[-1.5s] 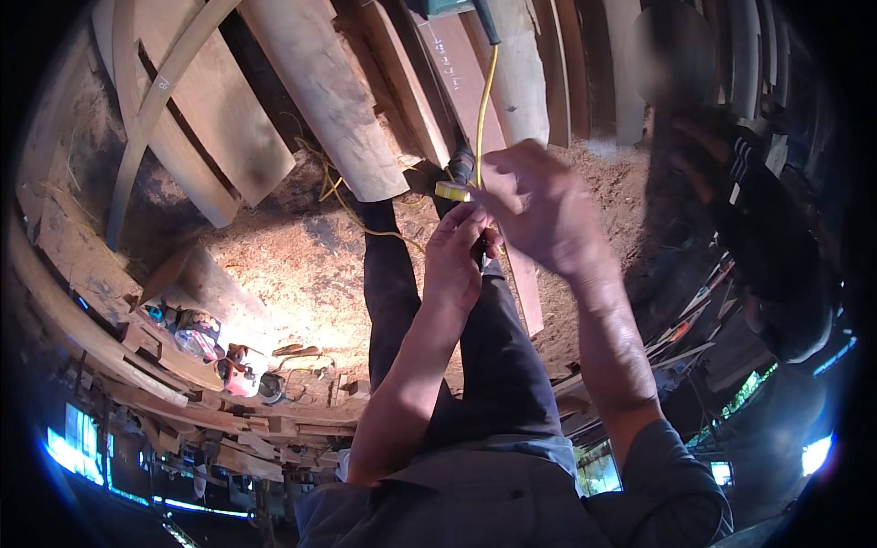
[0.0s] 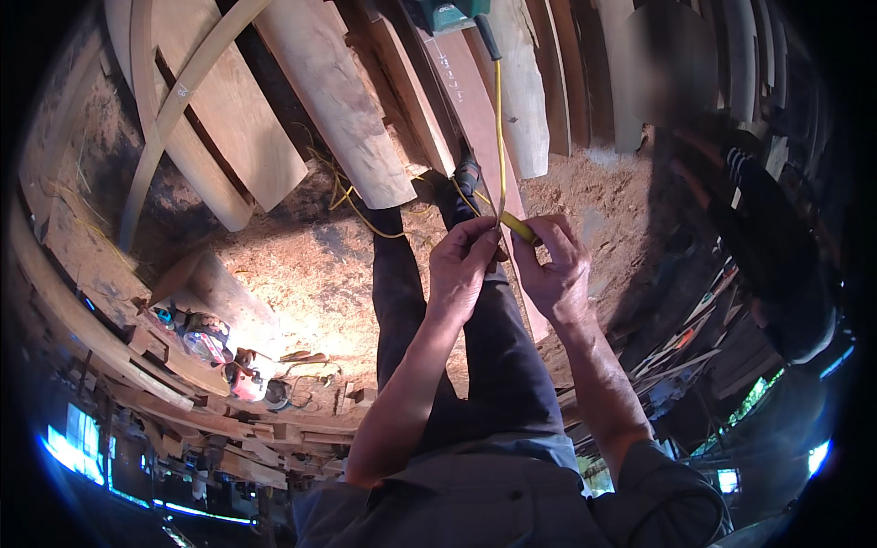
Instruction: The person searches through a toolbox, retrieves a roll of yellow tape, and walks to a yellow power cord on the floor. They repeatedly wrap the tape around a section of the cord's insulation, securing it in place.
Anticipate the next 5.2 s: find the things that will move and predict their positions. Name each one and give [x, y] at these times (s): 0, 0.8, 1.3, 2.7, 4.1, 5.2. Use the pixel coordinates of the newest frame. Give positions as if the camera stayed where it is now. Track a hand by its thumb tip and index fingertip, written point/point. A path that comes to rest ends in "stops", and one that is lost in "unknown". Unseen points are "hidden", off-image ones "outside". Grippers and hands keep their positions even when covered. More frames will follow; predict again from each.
roll of yellow tape: [519, 229] [472, 216] [513, 240] [485, 234] [456, 226] [456, 222]
yellow power cord: [502, 203] [493, 195] [499, 210] [495, 223] [469, 214] [470, 213]
left hand: [494, 235]/[494, 222] [488, 240]/[492, 232] [489, 245]/[488, 234] [491, 253]/[501, 243] [455, 248]/[481, 238] [459, 247]/[486, 231]
right hand: [518, 235]/[520, 220] [503, 213]/[509, 191] [514, 255]/[523, 240] [502, 261]/[484, 235] [451, 244]/[441, 213] [455, 238]/[444, 214]

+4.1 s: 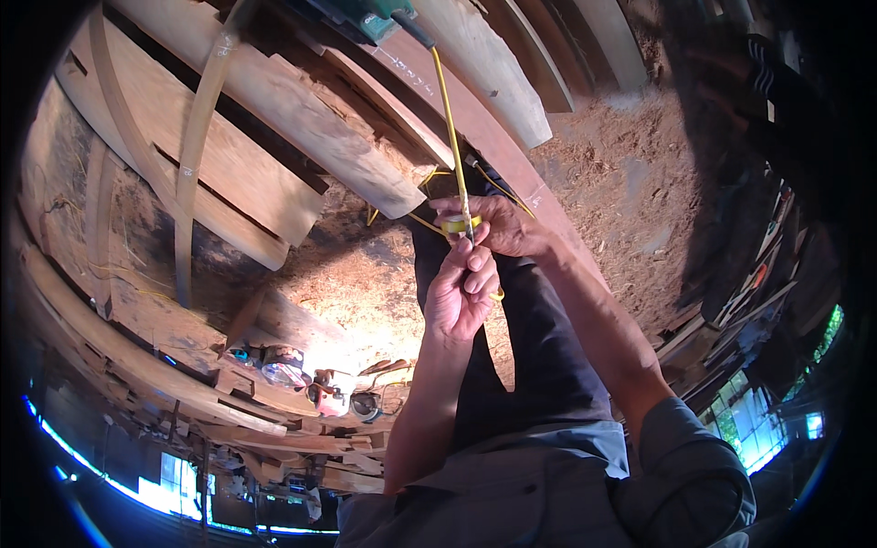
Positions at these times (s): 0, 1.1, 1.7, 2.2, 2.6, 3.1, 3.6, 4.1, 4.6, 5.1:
roll of yellow tape: [460, 222] [462, 217] [471, 205] [450, 220] [433, 206] [482, 211] [449, 208] [481, 187] [497, 203] [457, 215]
yellow power cord: [465, 208] [466, 206] [458, 190] [460, 202] [460, 154] [462, 208] [459, 157] [459, 201] [464, 201] [477, 208]
left hand: [459, 245]/[484, 228] [464, 244]/[488, 219] [461, 237]/[474, 229] [454, 244]/[478, 225] [463, 240]/[470, 229] [458, 237]/[477, 233] [472, 234]/[485, 236] [458, 235]/[477, 231] [467, 227]/[474, 220] [471, 235]/[491, 217]
right hand: [460, 241]/[443, 213] [464, 234]/[449, 213] [484, 208]/[478, 192] [454, 228]/[436, 207] [438, 220]/[450, 205] [476, 217]/[469, 199] [456, 216]/[470, 199] [490, 194]/[494, 179] [505, 216]/[502, 198] [463, 222]/[445, 203]

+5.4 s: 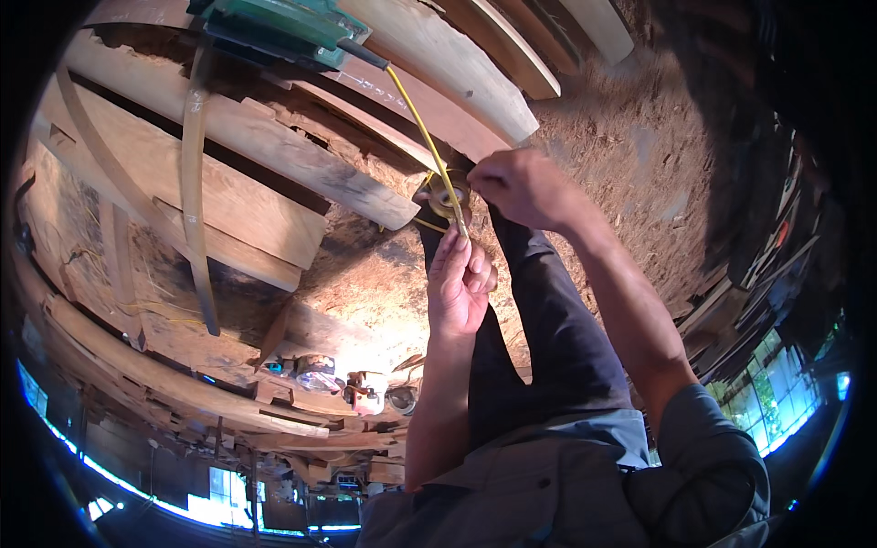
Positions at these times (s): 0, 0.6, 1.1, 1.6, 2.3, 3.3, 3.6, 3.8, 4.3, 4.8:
roll of yellow tape: [448, 199] [472, 218] [497, 205] [486, 193] hidden [510, 209] [499, 226] [501, 247] [522, 275] [578, 270]
yellow power cord: [458, 214] [455, 199] [450, 198] [449, 206] [397, 219] [409, 196] [407, 209] [378, 214] [428, 203] [447, 189]
left hand: [461, 243]/[466, 211] [460, 229]/[473, 225] [450, 212]/[462, 224] [443, 219]/[455, 233] [370, 223]/[406, 219] [396, 209]/[421, 228] [407, 235]/[413, 232] [364, 229]/[390, 229] [422, 212]/[441, 207] [440, 177]/[462, 184]
right hand: [473, 199]/[470, 191] [483, 221]/[479, 202] [498, 211]/[496, 204] [480, 204]/[478, 191] [529, 197]/[521, 204] [513, 192]/[492, 206] [501, 207]/[480, 223] [502, 231]/[484, 242] [524, 257]/[507, 263] [580, 252]/[561, 256]

